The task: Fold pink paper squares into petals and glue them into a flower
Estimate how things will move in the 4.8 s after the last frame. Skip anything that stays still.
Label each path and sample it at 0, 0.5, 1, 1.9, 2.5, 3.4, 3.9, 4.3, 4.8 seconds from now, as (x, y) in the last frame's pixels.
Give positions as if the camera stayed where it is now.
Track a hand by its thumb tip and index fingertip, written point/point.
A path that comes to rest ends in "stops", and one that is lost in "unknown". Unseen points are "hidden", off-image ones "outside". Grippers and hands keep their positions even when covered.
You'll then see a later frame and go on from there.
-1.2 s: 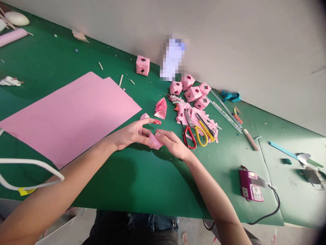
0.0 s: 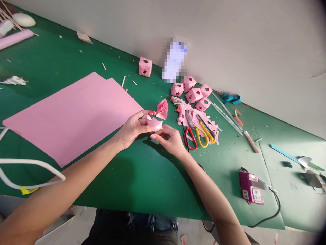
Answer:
pink folded paper petal: (156, 125) (154, 124) (155, 125) (157, 129) (157, 125) (154, 127) (154, 129) (155, 132) (157, 128)
left hand: (158, 128)/(154, 115) (158, 128)/(152, 113) (159, 128)/(152, 113) (161, 136)/(156, 116) (159, 128)/(151, 108) (160, 132)/(153, 111) (159, 129)/(150, 103) (158, 130)/(152, 106) (157, 127)/(154, 114)
right hand: (149, 134)/(153, 138) (161, 126)/(158, 124) (162, 124)/(158, 125) (158, 130)/(161, 134) (156, 129)/(158, 132) (157, 128)/(156, 126) (154, 129)/(154, 128) (152, 131)/(155, 133) (160, 128)/(160, 131)

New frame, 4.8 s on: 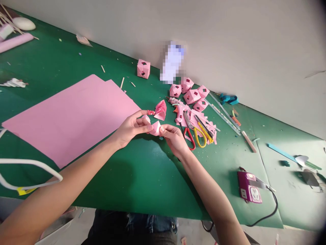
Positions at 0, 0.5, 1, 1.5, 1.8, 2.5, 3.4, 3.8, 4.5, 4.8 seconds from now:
pink folded paper petal: (155, 129) (152, 131) (155, 130) (157, 125) (156, 125) (159, 130) (158, 126) (158, 131) (154, 136) (154, 139)
left hand: (155, 127)/(153, 114) (157, 129)/(153, 117) (157, 121)/(153, 117) (156, 126)/(153, 116) (155, 125)/(152, 116) (157, 130)/(153, 121) (156, 124)/(154, 116) (157, 127)/(155, 118) (157, 128)/(153, 120) (157, 136)/(155, 124)
right hand: (158, 128)/(159, 131) (156, 129)/(157, 134) (158, 128)/(160, 133) (167, 118)/(159, 125) (170, 118)/(160, 127) (164, 130)/(163, 134) (163, 127)/(160, 132) (161, 132)/(161, 134) (158, 138)/(160, 137) (157, 141)/(158, 139)

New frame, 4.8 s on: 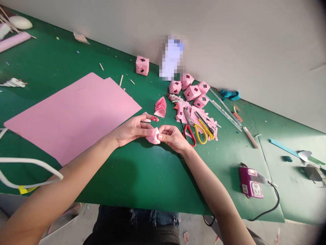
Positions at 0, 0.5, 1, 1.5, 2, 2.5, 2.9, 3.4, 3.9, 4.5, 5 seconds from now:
pink folded paper petal: (154, 136) (153, 136) (154, 134) (154, 135) (155, 126) (155, 129) (154, 137) (153, 135) (155, 126) (152, 124) (154, 130)
left hand: (157, 132)/(155, 121) (156, 137)/(157, 123) (155, 128)/(156, 121) (156, 140)/(157, 123) (158, 132)/(154, 111) (158, 134)/(155, 114) (157, 146)/(160, 123) (154, 140)/(156, 120) (155, 129)/(154, 113) (157, 129)/(151, 110) (157, 134)/(156, 113)
right hand: (157, 137)/(158, 136) (153, 145)/(155, 134) (156, 140)/(157, 132) (153, 146)/(156, 132) (161, 123)/(160, 125) (154, 132)/(157, 130) (154, 141)/(157, 143) (159, 126)/(160, 139) (154, 130)/(156, 132) (157, 126)/(156, 121) (153, 128)/(156, 130)

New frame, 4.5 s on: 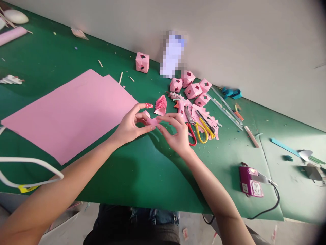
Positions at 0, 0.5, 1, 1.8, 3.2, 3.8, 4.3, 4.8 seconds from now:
pink folded paper petal: (153, 122) (154, 129) (156, 132) (153, 134) (156, 124) (155, 127) (155, 127) (155, 121)
left hand: (157, 128)/(151, 108) (157, 133)/(156, 112) (159, 136)/(158, 115) (159, 140)/(159, 117) (156, 119)/(152, 108) (157, 125)/(151, 115) (158, 124)/(149, 116) (154, 117)/(149, 114)
right hand: (157, 125)/(156, 119) (153, 127)/(156, 129) (156, 128)/(158, 133) (154, 132)/(157, 136) (161, 122)/(161, 127) (159, 123)/(160, 129) (158, 124)/(161, 129) (158, 123)/(159, 127)

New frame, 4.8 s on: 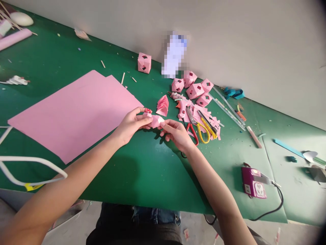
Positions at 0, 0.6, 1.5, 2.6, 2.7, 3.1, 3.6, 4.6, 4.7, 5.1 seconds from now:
pink folded paper petal: (157, 121) (156, 130) (156, 131) (156, 131) (156, 131) (156, 131) (156, 131) hidden hidden hidden
pink creased paper piece: hidden hidden hidden (161, 111) (162, 111) (164, 114) (164, 128) (165, 131) stops
left hand: (156, 117)/(150, 114) (148, 122)/(148, 104) (151, 119)/(148, 98) (146, 119)/(147, 100) (147, 119)/(147, 100) (146, 114)/(150, 111) (165, 125)/(161, 121) (165, 129)/(161, 126) (165, 129)/(161, 126) (162, 125)/(159, 132)
right hand: (159, 123)/(161, 127) (160, 126)/(165, 135) (165, 119)/(168, 112) (167, 111)/(166, 112) (168, 111)/(166, 112) (169, 116)/(169, 115) (165, 128)/(168, 122) (168, 126)/(171, 129) (166, 126)/(171, 130) (166, 127)/(170, 133)

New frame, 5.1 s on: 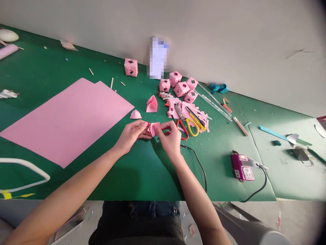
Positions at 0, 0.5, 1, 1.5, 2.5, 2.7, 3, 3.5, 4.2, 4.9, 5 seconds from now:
pink creased paper piece: (154, 129) (152, 129) (148, 129) (145, 128) (149, 128) (148, 126) (147, 126) (149, 124) (148, 128) (145, 124) (146, 124)
left hand: (150, 122)/(149, 129) (155, 130)/(150, 126) (150, 128)/(147, 126) (142, 125)/(144, 125) (151, 131)/(145, 118) (151, 130)/(144, 118) (150, 128)/(146, 121) (145, 122)/(146, 119) (149, 127)/(146, 119) (148, 126)/(142, 117) (148, 126)/(143, 117)
right hand: (154, 124)/(160, 129) (151, 125)/(158, 133) (150, 127)/(152, 130) (151, 126)/(155, 129) (149, 131)/(151, 127) (149, 132)/(151, 125) (148, 132)/(147, 129) (152, 128)/(151, 125) (148, 131)/(149, 124) (150, 127)/(148, 127) (149, 127)/(149, 127)

